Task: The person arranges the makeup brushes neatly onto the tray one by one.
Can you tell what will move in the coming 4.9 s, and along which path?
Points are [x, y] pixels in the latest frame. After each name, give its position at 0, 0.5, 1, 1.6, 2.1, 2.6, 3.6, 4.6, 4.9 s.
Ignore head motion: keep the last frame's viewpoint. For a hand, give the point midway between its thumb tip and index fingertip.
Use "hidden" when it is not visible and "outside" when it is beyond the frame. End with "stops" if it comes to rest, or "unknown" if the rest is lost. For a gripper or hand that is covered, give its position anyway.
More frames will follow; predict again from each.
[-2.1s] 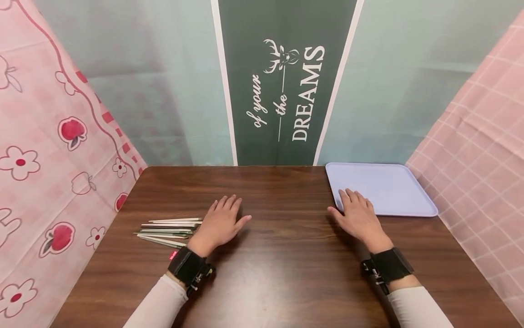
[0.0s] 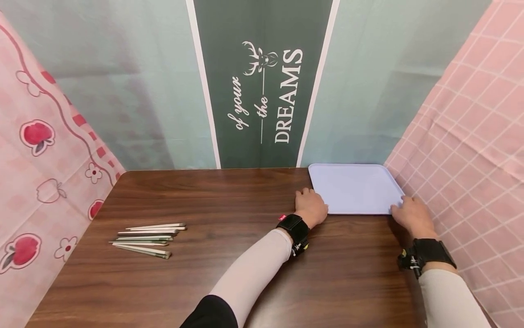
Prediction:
lavender plastic tray: [357, 189] [357, 188] [354, 190] [346, 195] [334, 201] [317, 209] [277, 224] [260, 233] [259, 233]
left hand: [328, 203] [326, 204] [323, 207] [315, 214] [300, 223] [276, 233] [228, 255] [204, 264] [203, 263]
right hand: [410, 203] [419, 210] [420, 212] [416, 217] unknown

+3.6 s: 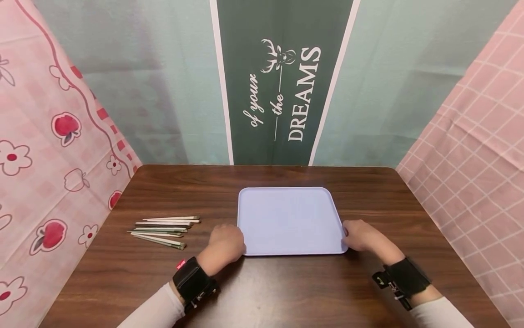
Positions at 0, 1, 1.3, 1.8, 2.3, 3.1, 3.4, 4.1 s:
lavender plastic tray: [290, 220] [273, 229] stops
left hand: [242, 249] [218, 256] [217, 256] [216, 252] [184, 246] [163, 256] [163, 254] [164, 250]
right hand: [354, 242] [337, 255] stops

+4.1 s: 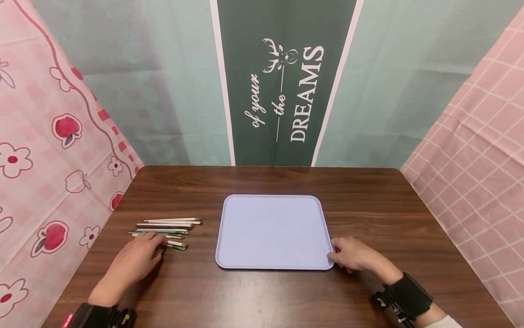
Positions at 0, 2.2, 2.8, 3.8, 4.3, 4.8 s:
green makeup brush: [162, 243] [218, 238] [258, 230] [296, 231] [310, 232] [314, 233]
left hand: [165, 252] [223, 234] [262, 226] [304, 224] [316, 223] [320, 225]

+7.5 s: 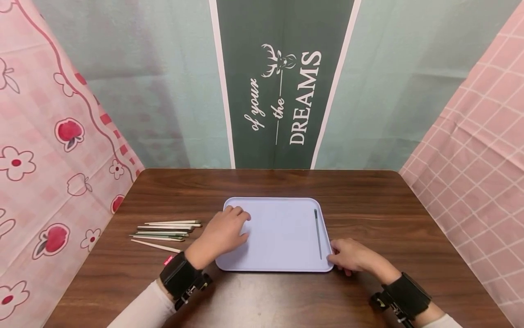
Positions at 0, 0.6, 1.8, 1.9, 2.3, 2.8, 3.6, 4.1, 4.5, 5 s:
cream makeup brush: [159, 246] [159, 246] [159, 246] [159, 246] [160, 247] [160, 249] [170, 242] [188, 245] [206, 241] [227, 235]
left hand: [252, 229] [215, 237] [164, 253] [163, 254] [161, 255] [160, 251] [172, 245] [191, 246] [208, 242] [228, 235]

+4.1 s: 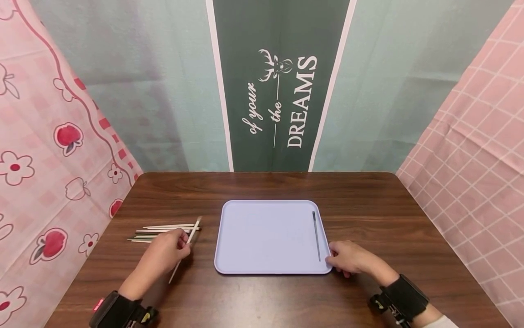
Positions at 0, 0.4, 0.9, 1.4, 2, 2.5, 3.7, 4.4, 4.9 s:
cream makeup brush: [186, 248] [205, 244] [225, 237] [244, 234] [274, 233] [290, 233] [306, 234] stops
left hand: [189, 249] [207, 245] [226, 238] [247, 233] [278, 231] [295, 231] [310, 233] stops

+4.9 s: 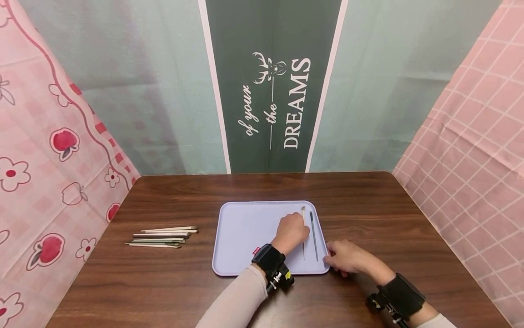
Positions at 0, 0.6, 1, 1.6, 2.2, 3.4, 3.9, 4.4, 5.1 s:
left hand: [309, 232] [303, 224] [293, 232] [268, 236] [238, 238] [175, 251] [165, 253] [163, 254] [159, 256]

